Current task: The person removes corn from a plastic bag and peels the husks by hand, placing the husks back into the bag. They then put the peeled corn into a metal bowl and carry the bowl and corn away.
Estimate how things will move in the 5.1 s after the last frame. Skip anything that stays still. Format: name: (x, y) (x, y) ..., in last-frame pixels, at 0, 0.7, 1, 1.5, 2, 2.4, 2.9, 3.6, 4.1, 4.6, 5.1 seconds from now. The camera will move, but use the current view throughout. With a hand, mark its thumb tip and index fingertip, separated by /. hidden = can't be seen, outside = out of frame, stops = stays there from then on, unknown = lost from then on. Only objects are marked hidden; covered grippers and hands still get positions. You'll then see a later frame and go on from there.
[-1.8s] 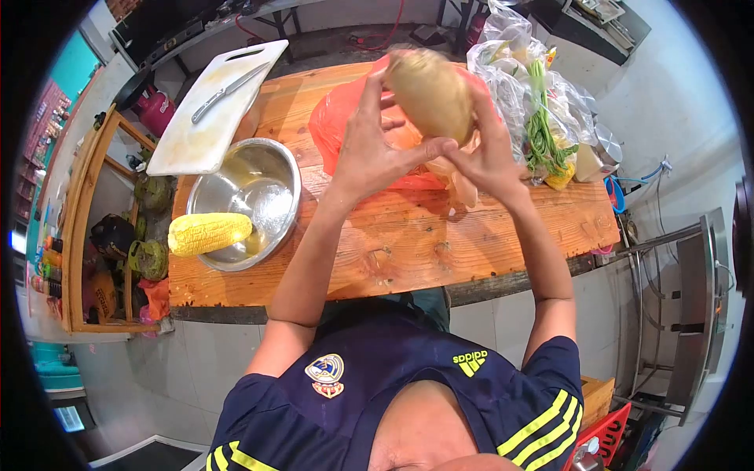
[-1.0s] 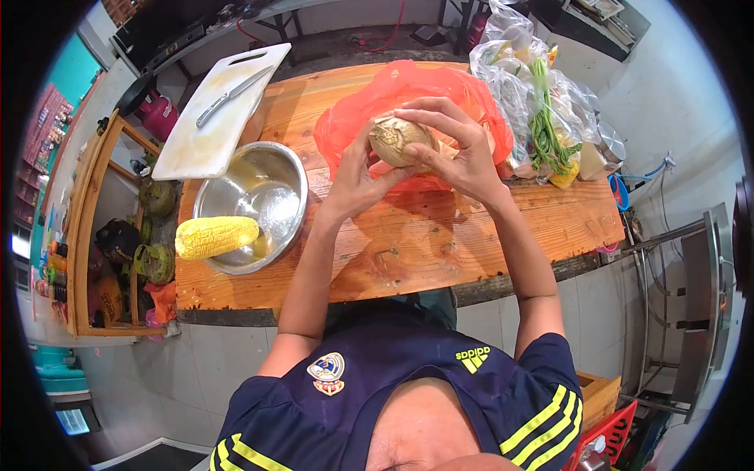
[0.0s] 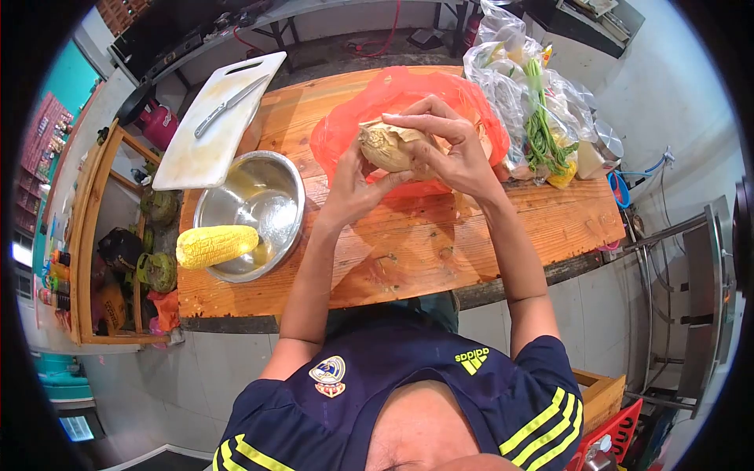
ear of corn: (395, 147) (402, 144) (408, 139) (406, 144) (405, 140) (381, 128) (387, 129) (382, 129) (369, 110) (407, 130) (411, 133)
left hand: (409, 174)/(393, 130) (419, 170)/(400, 128) (436, 162)/(404, 122) (426, 168)/(403, 129) (428, 158)/(398, 126) (390, 139)/(363, 112) (403, 142)/(380, 111) (390, 144)/(364, 113) (364, 103)/(341, 80) (409, 121)/(395, 91) (409, 126)/(399, 94)
right hand: (403, 149)/(389, 121) (414, 131)/(405, 110) (423, 128)/(414, 106) (429, 125)/(428, 113) (447, 112)/(440, 114) (500, 100)/(483, 102) (418, 128)/(408, 106) (457, 100)/(451, 98) (449, 93)/(433, 98) (421, 93)/(414, 87) (412, 94)/(407, 84)

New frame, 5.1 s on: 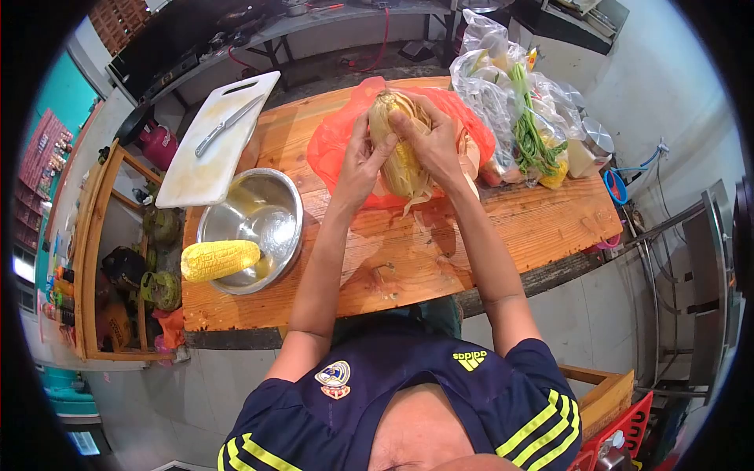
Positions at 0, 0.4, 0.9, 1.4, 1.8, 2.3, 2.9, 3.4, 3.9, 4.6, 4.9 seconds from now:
ear of corn: (399, 144) (405, 137) (402, 137) (408, 134) (395, 138) (379, 125) (387, 125) (376, 129) (364, 125) (373, 115) (383, 115)
bunch of corn husks: hidden hidden hidden hidden hidden (442, 127) (433, 105) (450, 115) (433, 97) (456, 118) (416, 157)
left hand: (396, 137)/(386, 108) (399, 133)/(395, 105) (397, 122)/(394, 97) (400, 126)/(383, 92) (407, 130)/(393, 116) (367, 112)/(361, 105) (399, 117)/(378, 100) (344, 107)/(337, 104) (394, 116)/(380, 114) (398, 115)/(382, 104) (410, 129)/(394, 111)
right hand: (398, 107)/(393, 97) (412, 90)/(405, 93) (416, 94)/(404, 92) (432, 91)/(424, 94) (432, 93)/(417, 98) (466, 97)/(453, 88) (413, 112)/(412, 109) (451, 113)/(443, 112) (409, 117)/(413, 112) (443, 106)/(432, 105) (395, 103)/(410, 77)

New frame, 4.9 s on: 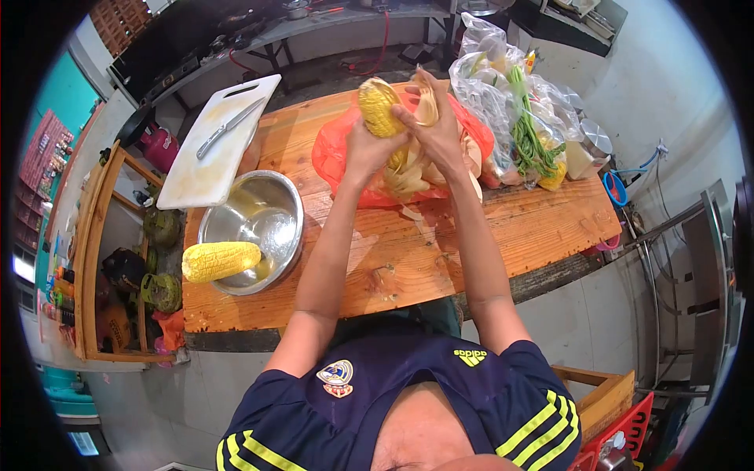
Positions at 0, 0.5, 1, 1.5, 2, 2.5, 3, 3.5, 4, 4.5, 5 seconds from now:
ear of corn: (383, 118) (393, 126) (396, 127) (399, 130) (402, 132) (404, 126) (407, 128) (410, 122) (394, 128) (396, 131) (400, 133)
bunch of corn husks: (415, 159) (412, 177) (410, 182) (405, 179) (421, 171) (424, 166) (424, 167) (424, 165) (435, 139) (415, 172) (417, 172)
left hand: (409, 131)/(393, 114) (416, 146)/(398, 127) (415, 153)/(397, 131) (407, 161)/(397, 121) (409, 167)/(401, 114) (401, 159)/(402, 100) (411, 166)/(403, 99) (421, 162)/(408, 95) (413, 153)/(394, 105) (405, 161)/(398, 106) (402, 162)/(403, 104)
right hand: (395, 106)/(410, 81) (402, 97)/(394, 92) (404, 95)/(397, 97) (420, 92)/(414, 95) (414, 102)/(408, 109) (407, 103)/(396, 97) (418, 93)/(404, 97) (437, 81)/(428, 83) (490, 84)/(477, 84) (402, 124)/(398, 101) (413, 110)/(411, 104)

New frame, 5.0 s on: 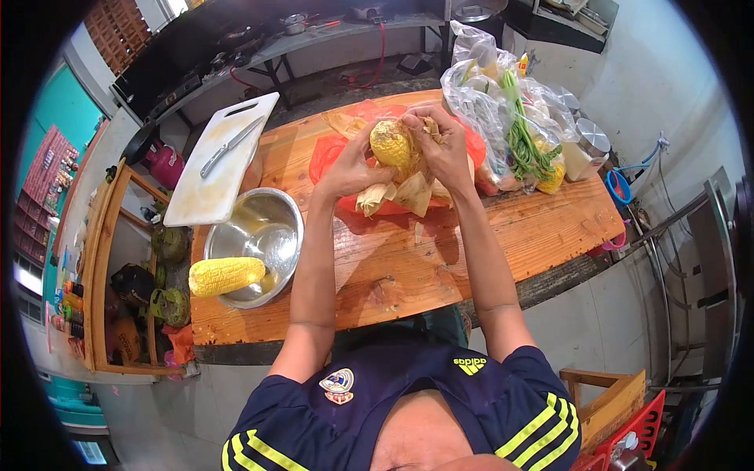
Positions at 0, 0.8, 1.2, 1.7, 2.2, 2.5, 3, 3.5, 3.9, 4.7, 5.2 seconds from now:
ear of corn: (392, 147) (385, 147) (387, 147) (384, 147) (353, 121) (350, 111) (375, 105) (381, 113) (381, 116) (353, 110) (354, 113)
bunch of corn husks: (410, 185) (405, 187) (405, 188) (411, 179) (413, 171) (414, 166) (418, 170) (407, 178) (402, 183) (394, 190) (392, 186)
left hand: (395, 176)/(394, 118) (391, 171)/(389, 120) (391, 172)/(391, 123) (392, 169)/(386, 118) (330, 113)/(331, 89) (348, 103)/(333, 76) (379, 95)/(370, 69) (392, 98)/(383, 86) (397, 100)/(378, 94) (335, 78)/(339, 78) (348, 90)/(342, 86)
right hand: (402, 124)/(400, 118) (398, 125)/(400, 120) (408, 125)/(405, 124) (439, 109)/(430, 119) (417, 154)/(433, 129) (417, 150)/(415, 119) (395, 159)/(391, 131) (389, 153)/(399, 141) (394, 156)/(405, 146) (399, 141)/(401, 121) (391, 156)/(391, 135)

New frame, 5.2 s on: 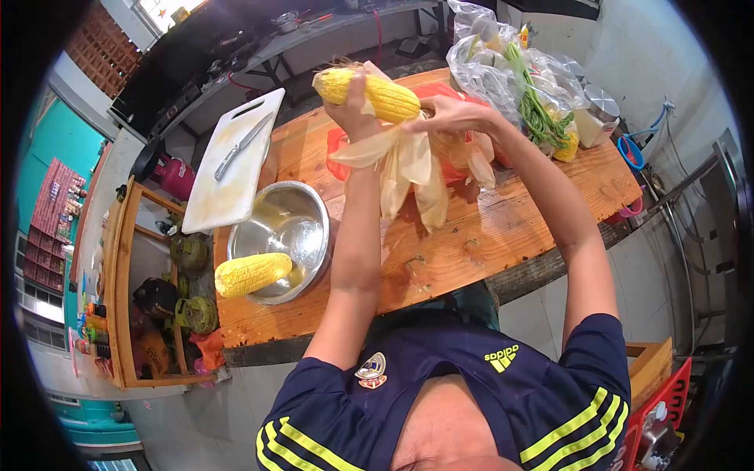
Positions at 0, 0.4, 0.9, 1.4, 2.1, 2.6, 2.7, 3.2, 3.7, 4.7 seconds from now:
ear of corn: (368, 95) (374, 84) (370, 82) (358, 91) (350, 104) (350, 185) (351, 194) (358, 199) (362, 187) (323, 121)
red plastic bag: (410, 139) (410, 139) (410, 139) (410, 139) (410, 139) (410, 139) (410, 139) (410, 139) (410, 139) (405, 98)
bunch of corn husks: (412, 165) (429, 167) (438, 167) (436, 165) (429, 144) (417, 137) (414, 142) (424, 130) (434, 131) (408, 94)
left hand: (359, 73)/(351, 70) (373, 62)/(356, 57) (367, 57)/(356, 50) (348, 58)/(351, 57) (302, 82)/(320, 79) (314, 151)/(324, 149) (315, 160)/(325, 156) (325, 163)/(341, 158) (329, 152)/(342, 146) (271, 88)/(291, 77)
right hand: (409, 135)/(405, 116) (417, 130)/(405, 106) (409, 113)/(417, 116) (398, 122)/(407, 124) (398, 95)/(407, 80) (399, 121)/(397, 109) (401, 128)/(395, 114) (403, 140)/(391, 126) (478, 150)/(474, 114) (396, 96)/(389, 89)

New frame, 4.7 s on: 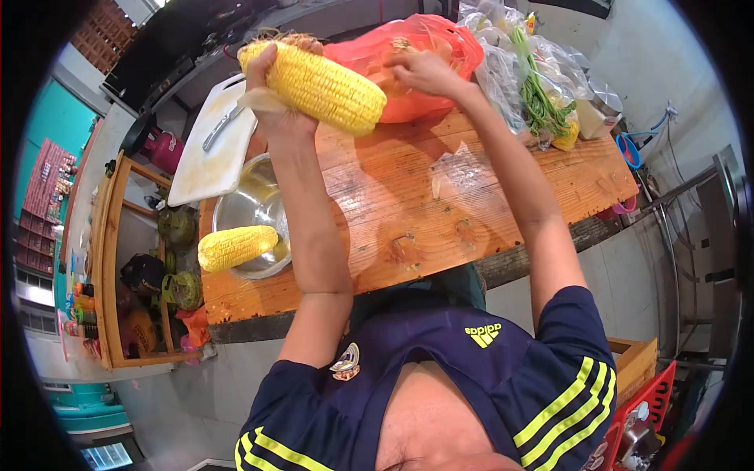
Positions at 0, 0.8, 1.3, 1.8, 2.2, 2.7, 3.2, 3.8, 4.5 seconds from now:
ear of corn: (316, 87) (316, 104) (373, 23) (389, 39) (366, 47) (370, 45) (368, 50) (379, 55) (443, 41)
red plastic bag: (404, 71) (389, 76) stops
left hand: (263, 51)/(286, 41) (279, 66)/(294, 59) outside (418, 5)/(396, 7) (387, 14)/(371, 16) (375, 5)/(367, 10) (367, 14)/(362, 17) (357, 30)/(357, 35) (334, 220)/(343, 219)
right hand: (395, 69)/(387, 62) (422, 180)/(425, 175) (427, 25)/(422, 3) (405, 23)/(405, 20) (421, 56)/(420, 41) (413, 60)/(410, 53) (399, 39)/(390, 32) (407, 80)/(387, 49) (461, 50)/(447, 59)

